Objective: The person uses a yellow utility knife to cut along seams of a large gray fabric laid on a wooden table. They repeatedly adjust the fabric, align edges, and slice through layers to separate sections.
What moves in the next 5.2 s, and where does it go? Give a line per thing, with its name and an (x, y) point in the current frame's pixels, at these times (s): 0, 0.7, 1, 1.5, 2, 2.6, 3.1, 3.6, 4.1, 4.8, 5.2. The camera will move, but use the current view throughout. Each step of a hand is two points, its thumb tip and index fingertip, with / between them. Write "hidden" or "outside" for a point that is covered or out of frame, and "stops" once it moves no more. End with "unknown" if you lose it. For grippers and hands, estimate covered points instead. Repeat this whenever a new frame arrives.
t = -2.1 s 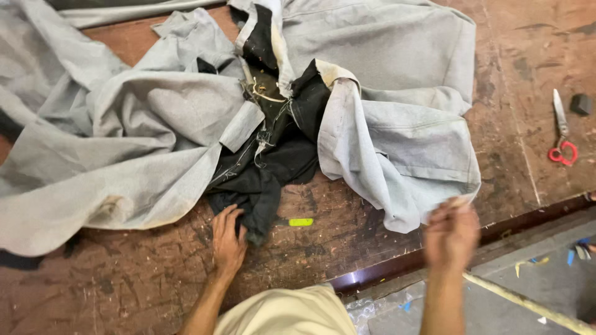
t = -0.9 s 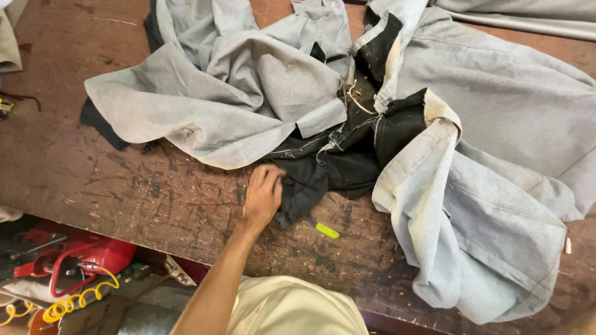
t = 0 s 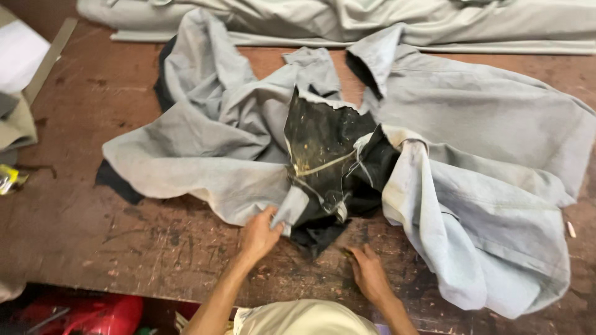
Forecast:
large gray fabric cover with black lining: (345, 163) (351, 172) (362, 172) (317, 191) (304, 174) (325, 183) (334, 156) (335, 150) (331, 135) (332, 102) (334, 95)
yellow utility knife: hidden hidden hidden hidden (409, 294) (394, 150) (409, 115) (370, 118) (359, 116) (355, 116) (366, 108)
left hand: (283, 223)/(278, 213) (314, 185)/(306, 170) (344, 240)/(359, 216) (331, 331)/(344, 329) (247, 225)/(266, 213) (225, 134)/(214, 123) (212, 82)/(201, 66) (344, 100)/(344, 93) (336, 93)/(335, 85) (335, 79)/(334, 78) (335, 80)/(335, 77)
right hand: (353, 262)/(348, 249) (436, 214)/(434, 210) (416, 207)/(434, 190) (479, 327)/(471, 299) (385, 276)/(405, 266) (375, 155)/(392, 144) (392, 108)/(407, 101) (369, 94)/(363, 97) (351, 93)/(353, 86) (347, 91)/(349, 83) (359, 86)/(361, 81)

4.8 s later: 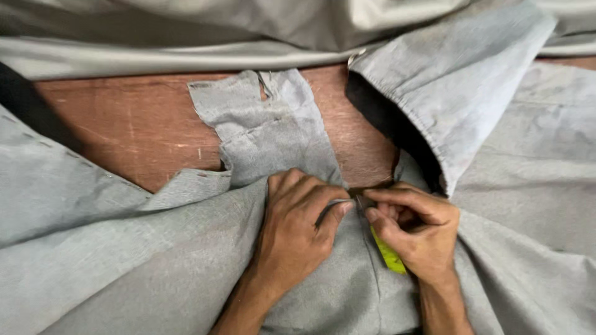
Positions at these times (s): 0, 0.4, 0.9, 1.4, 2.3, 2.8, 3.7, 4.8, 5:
large gray fabric cover with black lining: (354, 279) (355, 259) (351, 266) (379, 280) (351, 286) (343, 259) (343, 261) (351, 274) (344, 280)
yellow utility knife: (386, 247) (410, 235) (397, 258) (473, 286) (393, 243) (391, 241) (395, 238) (415, 247) (396, 262)
left hand: (346, 206)/(341, 200) (345, 208)/(345, 202) (340, 216)/(344, 193) (382, 230)/(355, 235) (343, 223)/(337, 216) (343, 203)/(337, 201) (335, 205)/(332, 204) (344, 234)/(333, 206) (340, 228)/(326, 223)
right hand: (370, 215)/(372, 195) (401, 208)/(403, 188) (387, 233)/(388, 218) (484, 256)/(479, 244) (374, 213)/(368, 191) (371, 204)/(368, 190) (371, 204)/(368, 191) (395, 208)/(390, 194) (377, 234)/(375, 220)

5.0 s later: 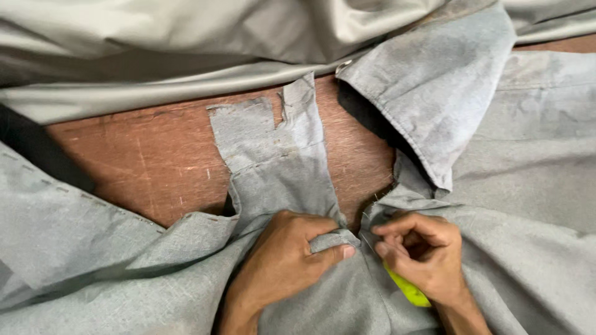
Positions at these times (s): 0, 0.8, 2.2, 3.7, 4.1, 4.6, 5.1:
large gray fabric cover with black lining: (354, 302) (355, 310) (361, 318) (364, 315) (361, 326) (361, 328) (359, 331)
yellow utility knife: (402, 281) (403, 292) (398, 297) (407, 256) (393, 294) (401, 286) (399, 277)
left hand: (348, 252)/(333, 247) (345, 266)/(329, 266) (348, 277)/(342, 257) (353, 258)/(350, 226) (350, 266)/(341, 257) (342, 272)/(331, 273) (344, 291)/(329, 278)
right hand: (383, 254)/(379, 240) (379, 259)/(375, 247) (378, 263)/(375, 250) (386, 217)/(384, 203) (369, 259)/(365, 246) (372, 256)/(367, 242) (376, 246)/(373, 231)

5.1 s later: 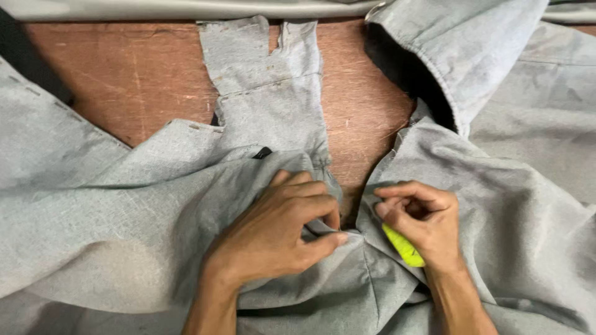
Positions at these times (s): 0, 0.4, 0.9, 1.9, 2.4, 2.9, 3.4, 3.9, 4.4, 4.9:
large gray fabric cover with black lining: (354, 288) (357, 286) (360, 288) (356, 288) (358, 286) (380, 287) (343, 296) (352, 297) (361, 293) (365, 286)
yellow utility knife: (400, 243) (400, 268) (389, 256) (391, 278) (402, 248) (430, 221) (421, 234) (446, 230) (418, 248) (410, 250)
left hand: (346, 249)/(331, 235) (343, 241)/(336, 239) (345, 253)/(338, 246) (342, 254)/(327, 246) (351, 248)/(342, 235) (363, 205)/(374, 177) outside outside (384, 225)/(383, 210) (392, 233)/(392, 217)
right hand: (381, 211)/(380, 195) (377, 233)/(375, 221) (371, 227)/(369, 212) (368, 243)/(366, 232) (396, 210)/(401, 199) (428, 182)/(435, 169) (421, 196)/(427, 183) (450, 196)/(455, 182) (426, 206)/(427, 192) (400, 210)/(402, 199)

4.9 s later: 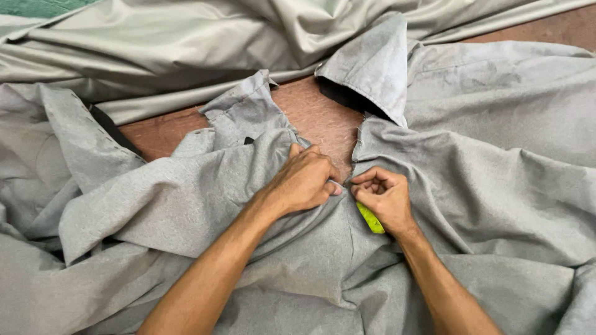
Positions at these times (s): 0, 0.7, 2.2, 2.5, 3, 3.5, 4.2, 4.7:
large gray fabric cover with black lining: (340, 242) (340, 245) (339, 252) (340, 250) (341, 251) (332, 253) (337, 257) (338, 257)
yellow utility knife: (369, 216) (369, 219) (363, 230) (368, 227) (362, 225) (376, 213) (358, 233) (367, 243)
left hand: (339, 192)/(339, 185) (334, 198)/(332, 191) (335, 210)/(332, 203) (327, 213)/(324, 210) (319, 217)/(314, 211) (336, 226)/(334, 209) (332, 217)/(329, 213) (319, 221)/(314, 215)
right hand: (354, 190)/(353, 182) (350, 193)/(350, 186) (343, 204)/(342, 198) (346, 202)/(344, 195) (343, 202)/(341, 194) (364, 190)/(364, 182) (348, 208)/(346, 200) (346, 217)/(345, 211)

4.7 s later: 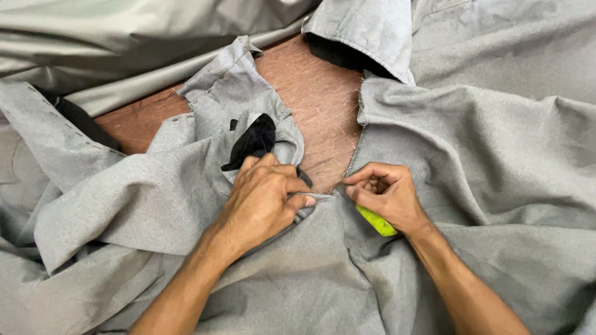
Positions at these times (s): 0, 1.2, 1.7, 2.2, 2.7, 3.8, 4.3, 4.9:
large gray fabric cover with black lining: (340, 237) (345, 236) (346, 241) (341, 243) (341, 243) (338, 244) (336, 246) (352, 215)
yellow utility knife: (373, 219) (373, 227) (371, 223) (373, 235) (379, 231) (375, 247) (371, 247) (385, 184)
left hand: (312, 202)/(307, 196) (340, 207)/(333, 200) (334, 215)/(331, 206) (330, 216)/(323, 206) (319, 221)/(313, 211) (324, 230)/(316, 220) (320, 231)/(314, 220) (330, 294)/(332, 264)
right hand: (349, 193)/(346, 186) (354, 200)/(353, 193) (352, 197)/(351, 189) (349, 209)/(347, 201) (354, 205)/(351, 196) (346, 222)/(341, 214) (346, 224)/(342, 217) (364, 159)/(363, 151)

